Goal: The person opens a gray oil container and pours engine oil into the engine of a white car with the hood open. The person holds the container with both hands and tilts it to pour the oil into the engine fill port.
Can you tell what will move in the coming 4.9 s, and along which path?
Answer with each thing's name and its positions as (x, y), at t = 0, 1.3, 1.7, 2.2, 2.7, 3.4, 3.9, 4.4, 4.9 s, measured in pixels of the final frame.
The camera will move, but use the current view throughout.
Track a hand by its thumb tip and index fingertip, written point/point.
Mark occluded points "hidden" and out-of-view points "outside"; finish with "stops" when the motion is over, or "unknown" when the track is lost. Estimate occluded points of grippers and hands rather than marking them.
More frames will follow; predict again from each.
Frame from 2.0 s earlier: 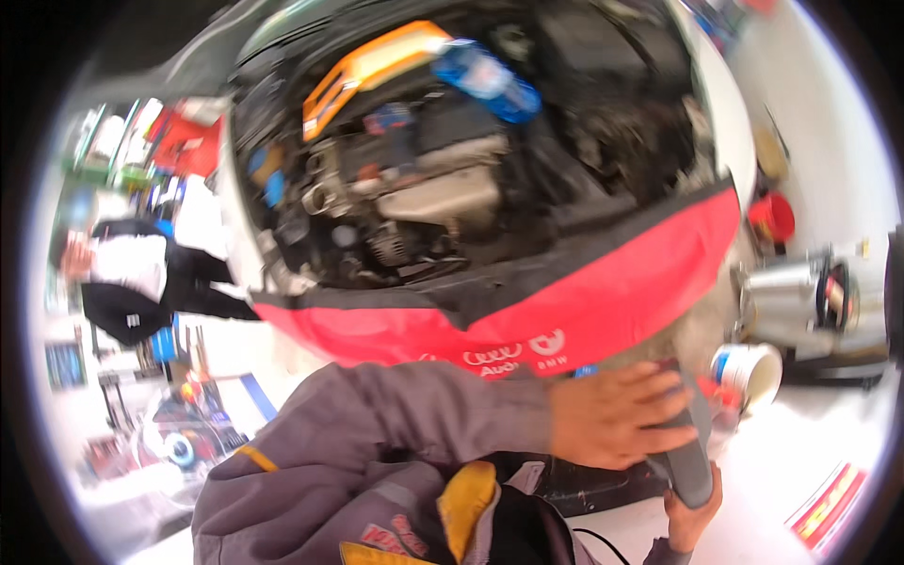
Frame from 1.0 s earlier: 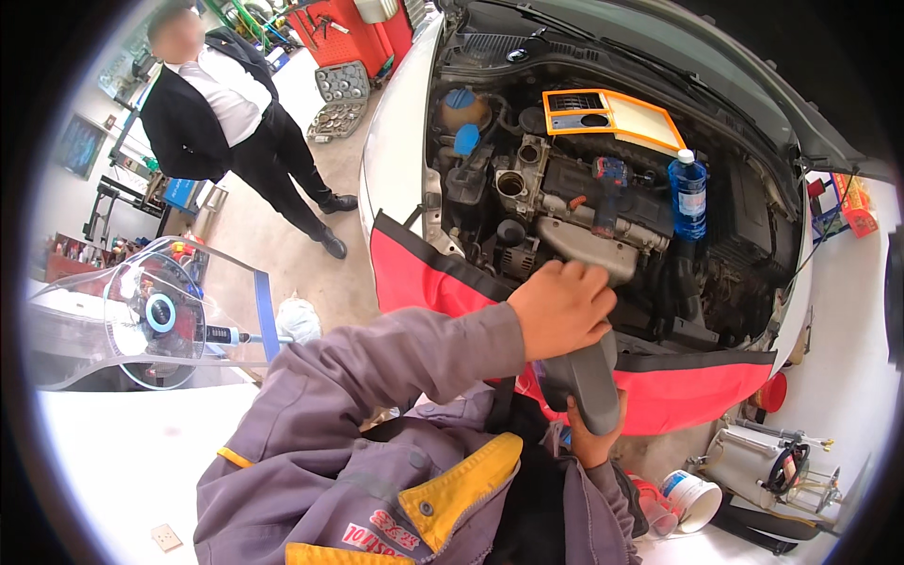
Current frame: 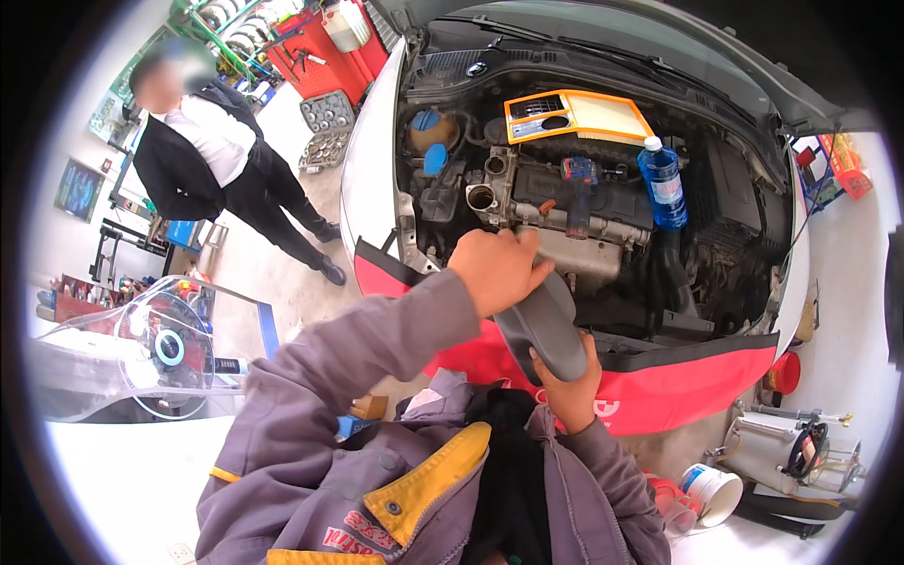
gray oil container: (541, 323) (536, 316) (528, 317) (530, 301) (523, 312) (521, 315) (509, 300) (471, 290) (438, 294)
small blue screw cap: hidden hidden hidden (506, 258) (495, 266) (495, 258) (494, 252) (493, 233) (497, 266)
left hand: (546, 263)/(530, 251) (530, 263)/(517, 255) (507, 294)/(502, 273) (507, 276)/(506, 241) (515, 270)/(498, 251) (514, 269)/(502, 253) (496, 321)/(480, 335) (502, 347)/(497, 324) (413, 341)/(418, 312)
right hand: (535, 352)/(561, 337) (539, 345)/(566, 334) (536, 349)/(562, 332) (531, 331)/(557, 319) (524, 346)/(552, 329) (518, 347)/(547, 331) (504, 353)/(532, 334) (492, 245)/(515, 212) (501, 304)/(511, 257)

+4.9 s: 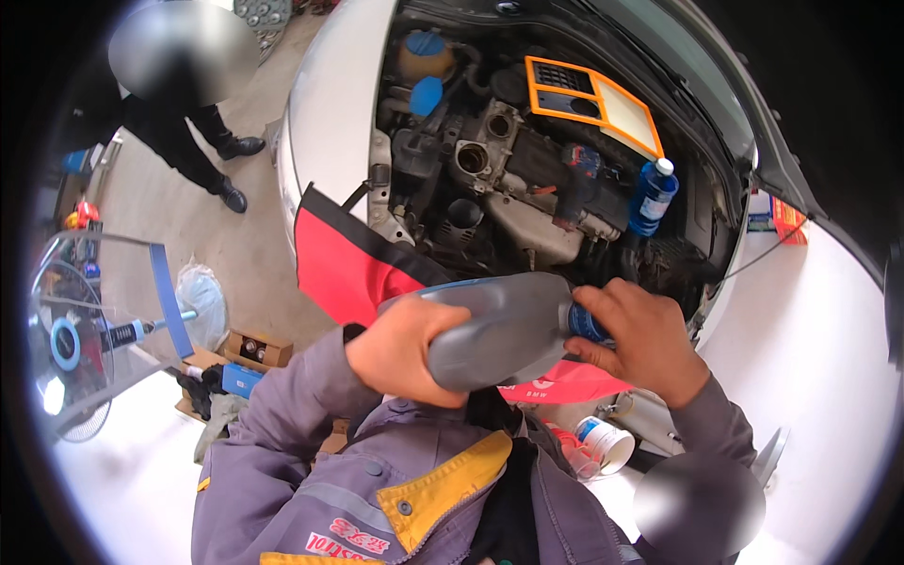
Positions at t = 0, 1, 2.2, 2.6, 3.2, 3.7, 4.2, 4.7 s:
gray oil container: (492, 331) (484, 310) (465, 314) (463, 316) (467, 312) (462, 317) stops
small blue screw cap: (585, 322) (599, 296) (540, 160) stops
silver foil seal: hidden (549, 290) (532, 311) (540, 304) (539, 304) (535, 314) stops
left hand: (465, 392)/(465, 353) (444, 366)/(454, 334) (433, 379)/(433, 337) (435, 373)/(433, 337) (438, 374)/(438, 337) (439, 377)/(433, 347) stops
right hand: (569, 354)/(589, 305) (604, 293)/(599, 274) (571, 281)/(564, 259) (552, 308)/(561, 286) (557, 299)/(557, 286) (556, 312)/(554, 298) (544, 317)/(552, 307) (549, 319)/(563, 313)

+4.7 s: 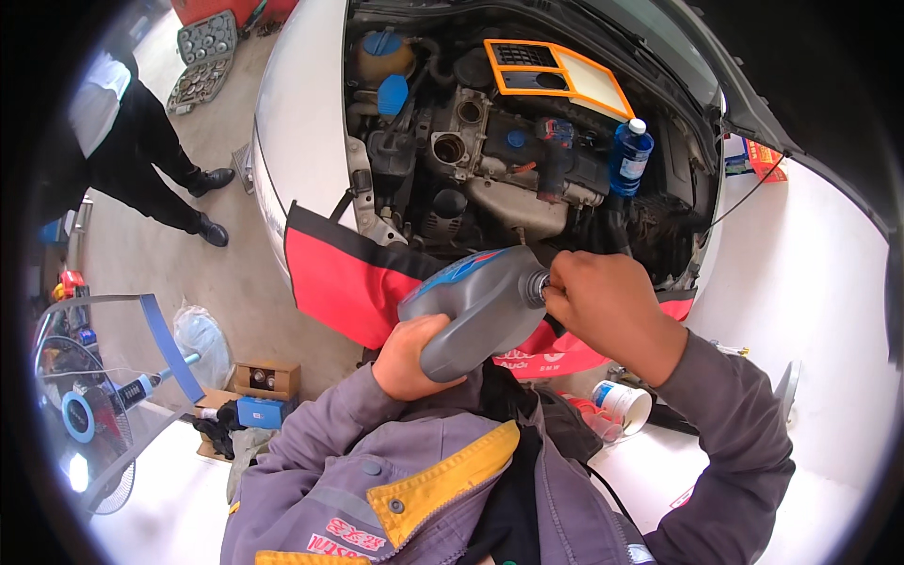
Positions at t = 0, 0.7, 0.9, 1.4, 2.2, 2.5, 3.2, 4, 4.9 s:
gray oil container: (475, 309) (479, 306) (472, 306) (469, 298) (460, 293) (464, 300) (456, 291) (456, 290) (527, 270)
silver foil seal: (544, 287) (562, 284) (562, 284) (559, 268) (549, 267) (552, 288) (555, 395) hidden hidden
left hand: (463, 373)/(453, 343) (457, 369)/(450, 336) (449, 363)/(446, 333) (437, 351)/(453, 320) (442, 348)/(443, 318) (440, 354)/(438, 326) (407, 335)/(420, 317) (410, 326)/(421, 300) (499, 303)/(498, 257)
right hand: (556, 291)/(568, 283) (570, 288)/(568, 286) (572, 284)/(572, 283) (564, 271)/(573, 266) (559, 260)/(563, 261) (552, 291)/(563, 295) (560, 400)/(555, 400) (534, 395)/(531, 394) (553, 253)/(536, 235)

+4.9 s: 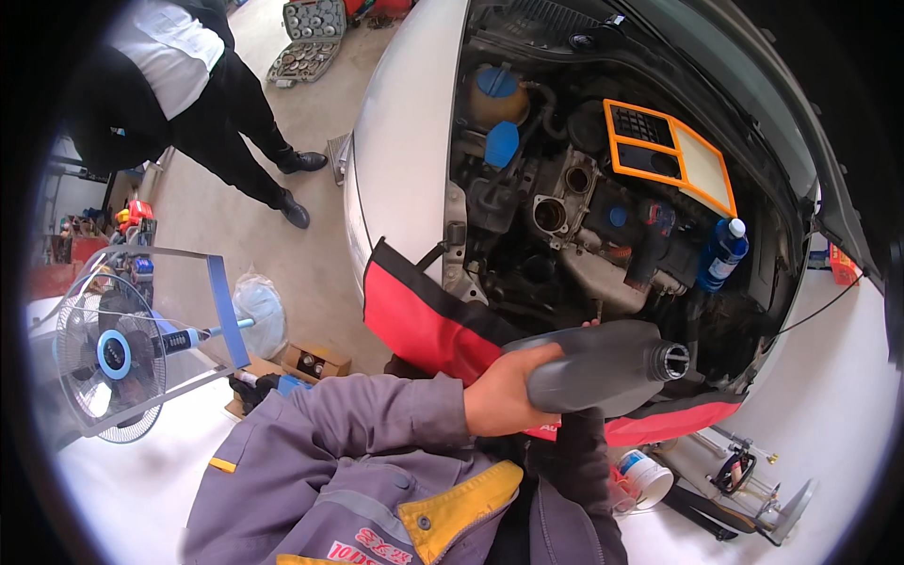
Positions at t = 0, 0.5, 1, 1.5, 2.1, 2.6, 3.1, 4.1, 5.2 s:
gray oil container: (596, 367) (613, 325) (604, 309) (599, 307) (596, 307) (596, 309) (593, 308) (597, 314) (599, 317)
left hand: (560, 410)/(572, 369) (592, 371)/(593, 325) (560, 286)/(580, 299) (544, 278)/(569, 292) (537, 272)/(564, 291) (531, 269)/(559, 287) (529, 267)/(558, 284) (533, 270)/(560, 287) (535, 272)/(563, 289)
right hand: (625, 345)/(614, 322) (647, 317)/(637, 297) (658, 309)/(635, 292) (663, 306)/(634, 295) (662, 306)/(635, 298) (662, 308)/(634, 301) (660, 307)/(634, 301) (661, 314)/(637, 307) (663, 319)/(638, 312)

